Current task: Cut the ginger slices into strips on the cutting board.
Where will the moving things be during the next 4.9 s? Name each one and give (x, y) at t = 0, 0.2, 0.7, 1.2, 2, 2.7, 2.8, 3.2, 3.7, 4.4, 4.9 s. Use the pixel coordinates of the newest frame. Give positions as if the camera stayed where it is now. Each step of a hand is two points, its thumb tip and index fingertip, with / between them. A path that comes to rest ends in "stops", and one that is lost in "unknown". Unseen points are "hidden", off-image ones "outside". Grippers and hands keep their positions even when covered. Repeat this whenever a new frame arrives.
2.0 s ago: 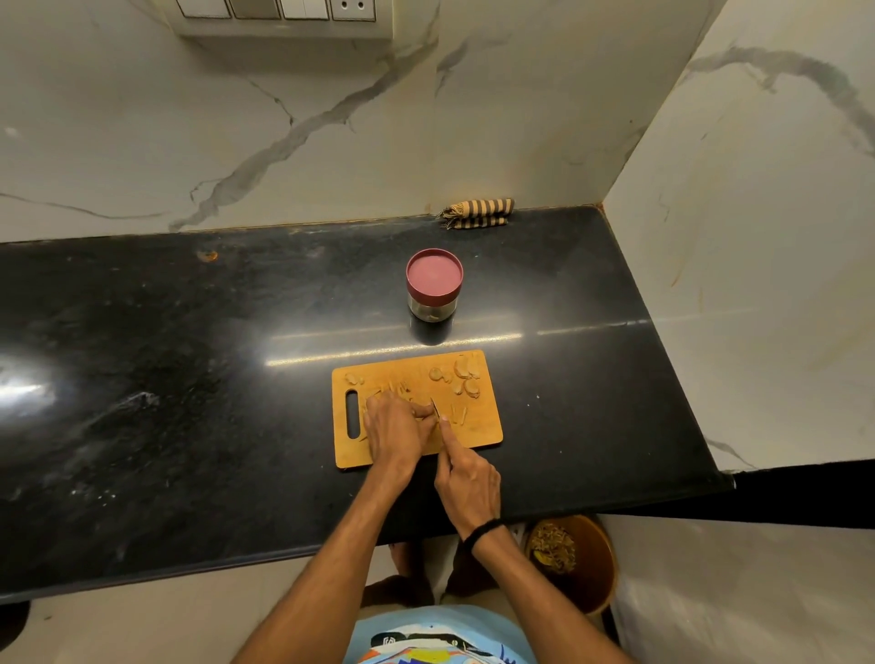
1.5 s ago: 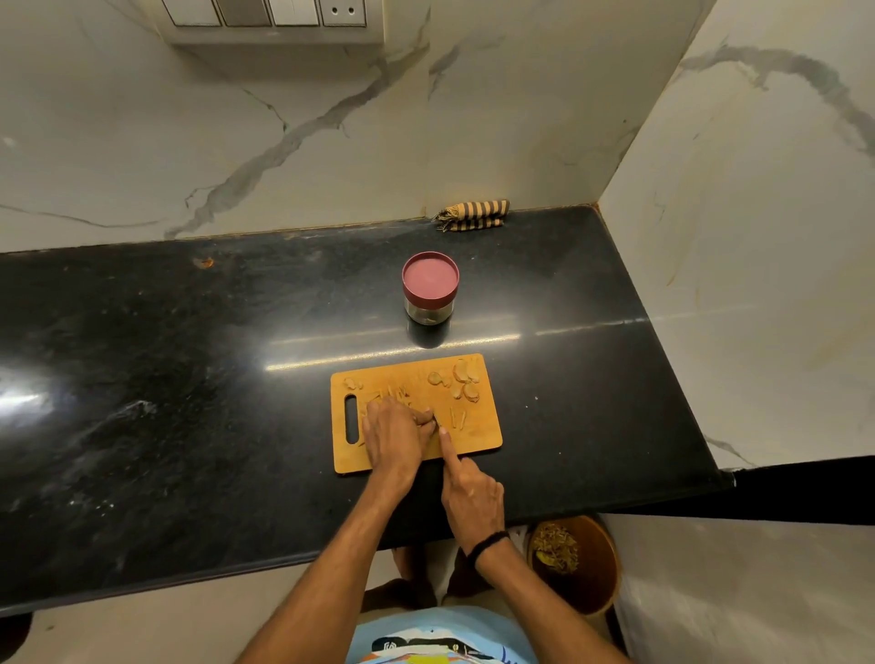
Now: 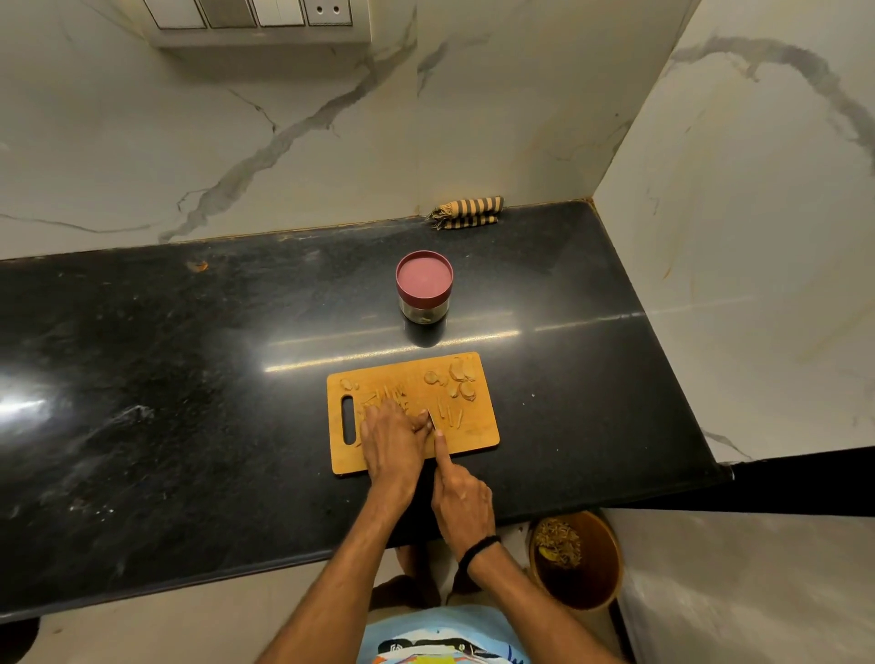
small kitchen knife: (437, 433) (438, 433) (436, 426) (445, 434) (472, 427) (440, 425) (450, 422) (468, 417) (460, 424) (450, 425) (454, 438)
round ginger slice: (431, 376) (431, 376) (431, 376) (431, 376) (431, 376) (431, 376) (431, 376) (434, 386) (433, 413) (440, 416) (440, 420)
left hand: (427, 414)/(408, 424) (424, 412)/(410, 422) (426, 414)/(414, 426) (430, 420)/(410, 424) (416, 418)/(405, 408) (412, 394)/(401, 379) (424, 386)/(410, 365) (438, 389)/(425, 375) (437, 420)/(425, 393) (438, 415)/(427, 406) (437, 411)/(425, 403)
right hand: (437, 483)/(443, 434) (444, 487)/(446, 437) (438, 469)/(446, 421) (447, 482)/(452, 437) (458, 470)/(477, 432) (435, 463)/(446, 423) (445, 455)/(458, 419) (462, 452)/(476, 417) (457, 453)/(467, 419) (452, 459)/(456, 421) (468, 493)/(465, 439)

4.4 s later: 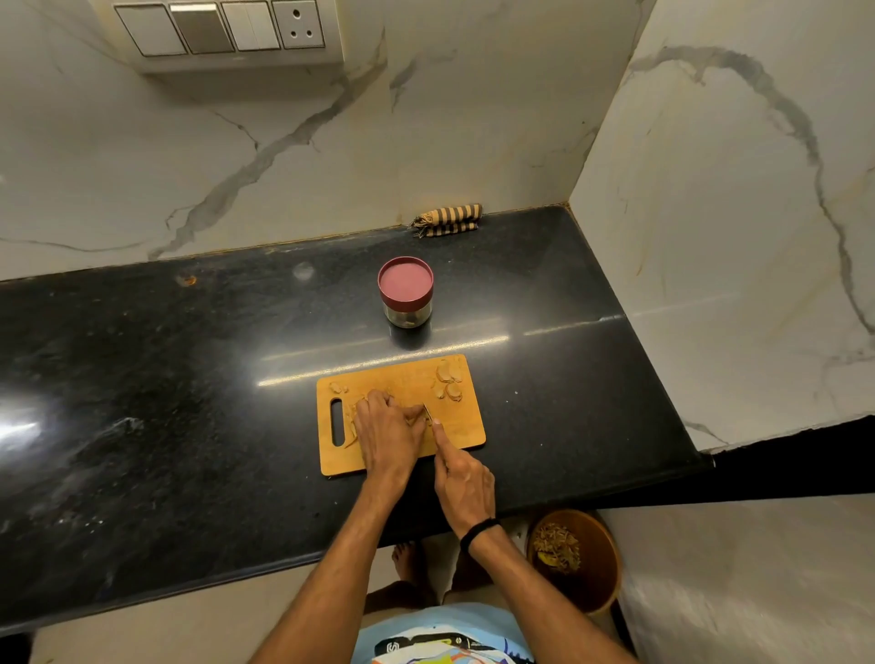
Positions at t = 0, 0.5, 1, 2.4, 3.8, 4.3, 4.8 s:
small kitchen knife: (435, 424) (440, 437) (443, 441) (438, 441) (447, 429) (436, 425) (440, 442)
right hand: (438, 457)/(440, 419) (455, 491)/(451, 437) (454, 489)/(452, 442) (449, 491)/(445, 442) (451, 463)/(456, 425) (439, 459)/(442, 420) (456, 494)/(448, 443)

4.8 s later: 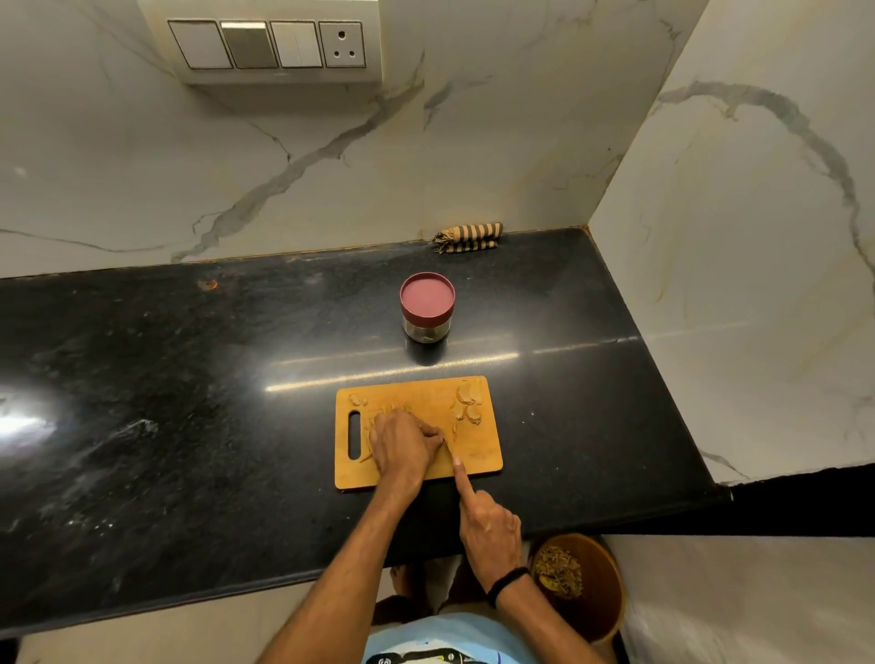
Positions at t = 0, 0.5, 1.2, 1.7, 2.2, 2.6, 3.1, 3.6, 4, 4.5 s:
small kitchen knife: (455, 460) (457, 453) (453, 461) (460, 461) (450, 447) (445, 445) (445, 445) (452, 454) (470, 451) (444, 444)
round ginger slice: (443, 437) (443, 440) (443, 438) (451, 442) (455, 444) (451, 442) (450, 445) (456, 457) (444, 464) (444, 464)
left hand: (438, 434)/(429, 426) (441, 439)/(431, 431) (436, 434)/(430, 432) (439, 438)/(430, 429) (437, 438)/(431, 429) (440, 444)/(435, 439) (438, 439)/(435, 445) (437, 438)/(429, 432) (440, 442)/(430, 430) (406, 417)/(398, 408)
right hand: (469, 515)/(463, 462) (462, 500)/(464, 454) (460, 513)/(460, 457) (462, 512)/(465, 464) (452, 494)/(457, 445) (449, 488)/(454, 440) (454, 496)/(457, 443) (458, 505)/(461, 456) (466, 501)/(479, 454) (436, 499)/(449, 449)

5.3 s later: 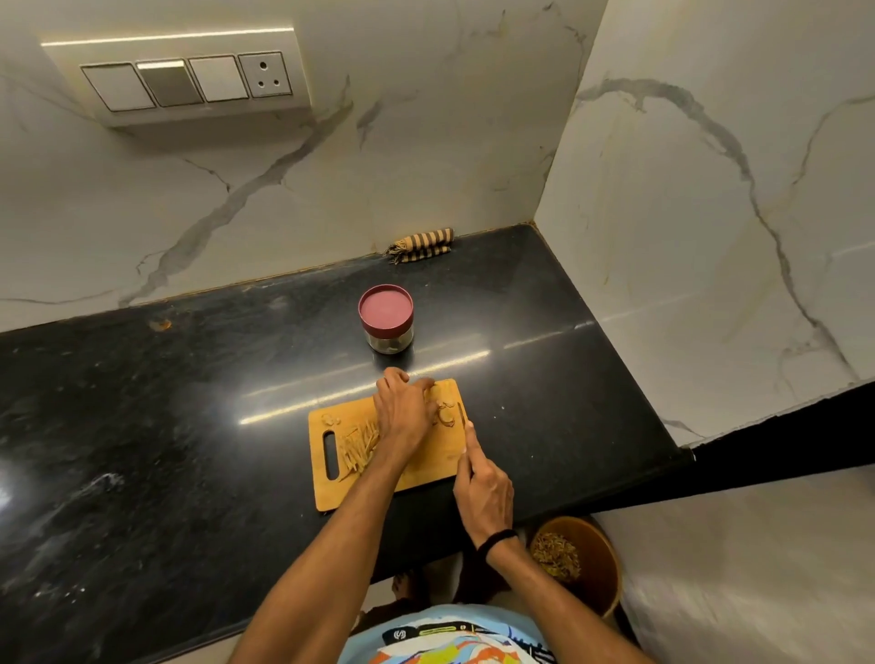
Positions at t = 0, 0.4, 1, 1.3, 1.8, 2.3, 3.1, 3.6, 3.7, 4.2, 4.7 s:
small kitchen knife: (466, 423) (468, 418) (461, 431) (441, 433) (430, 441) (429, 438) (437, 464) (446, 461) (445, 455) (428, 442) (427, 445)
large ginger slice: (435, 403) (431, 406) (422, 440) stops
left hand: (437, 398)/(430, 377) (434, 400)/(430, 396) (419, 435)/(406, 407) (423, 442)/(413, 419) (422, 436)/(414, 425) (420, 434)/(415, 436) (420, 437)/(411, 435) (422, 445)/(412, 434) (422, 445)/(412, 434) (420, 437)/(414, 443) (415, 440)/(413, 449)
right hand: (463, 455)/(473, 423) (467, 449)/(476, 416) (459, 458)/(468, 425) (445, 465)/(449, 429) (440, 471)/(438, 432) (439, 473)/(436, 434) (460, 516)/(449, 464) (458, 507)/(453, 460) (453, 500)/(452, 453) (436, 478)/(437, 436) (439, 496)/(437, 441)

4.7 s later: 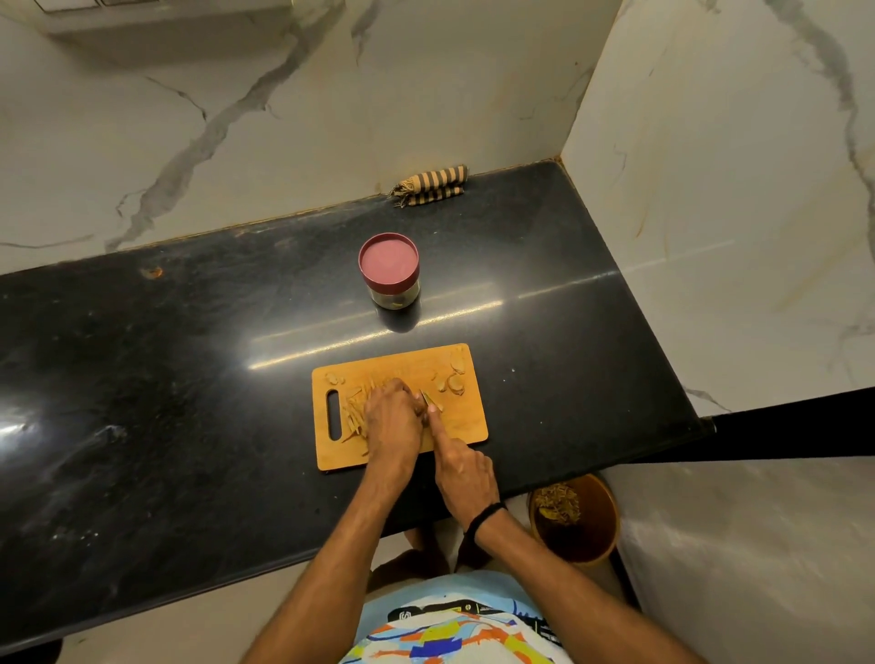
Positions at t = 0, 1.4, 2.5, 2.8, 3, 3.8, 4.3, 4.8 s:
small kitchen knife: (431, 408) (447, 411) (430, 405) (430, 405) (438, 418) (447, 420) (433, 411) (437, 420)
left hand: (418, 402)/(417, 412) (426, 409)/(416, 389) (424, 406)/(420, 405) stops
right hand: (442, 459)/(441, 405) (455, 446)/(457, 406) (445, 436)/(441, 394) (447, 444)/(436, 397) (458, 471)/(447, 421) (462, 463)/(455, 419) (446, 442)/(441, 403) (455, 477)/(445, 428)

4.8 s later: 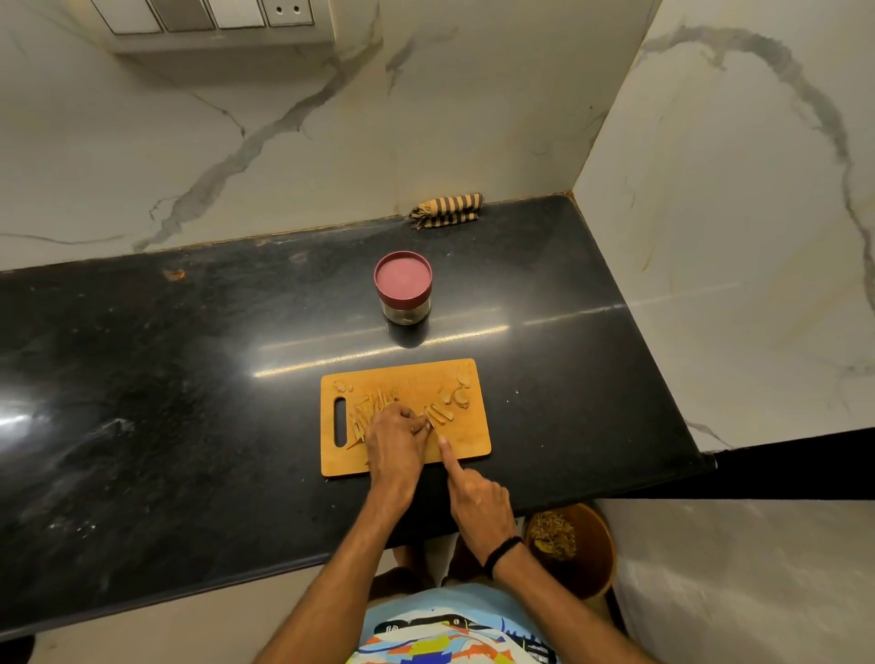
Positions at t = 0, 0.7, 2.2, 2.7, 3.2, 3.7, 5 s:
small kitchen knife: (439, 435) (447, 431) (425, 424) (471, 412) (467, 414) (469, 415) (456, 419)
large ginger slice: (428, 420) (437, 422) (402, 432) hidden hidden hidden hidden
small ginger slice: (446, 397) (446, 397) (446, 397) (446, 399) (439, 398) (439, 397) (433, 411)
left hand: (427, 423)/(422, 419) (433, 423)/(426, 417) (392, 403)/(386, 389) (450, 396)/(432, 372) (435, 399)/(427, 384) (433, 385)/(425, 384) (427, 406)/(420, 393)
right hand: (454, 495)/(447, 444) (455, 455)/(450, 421) (425, 462)/(433, 418) (464, 442)/(479, 409) (460, 445)/(475, 411) (462, 445)/(477, 412) (454, 447)/(464, 412)

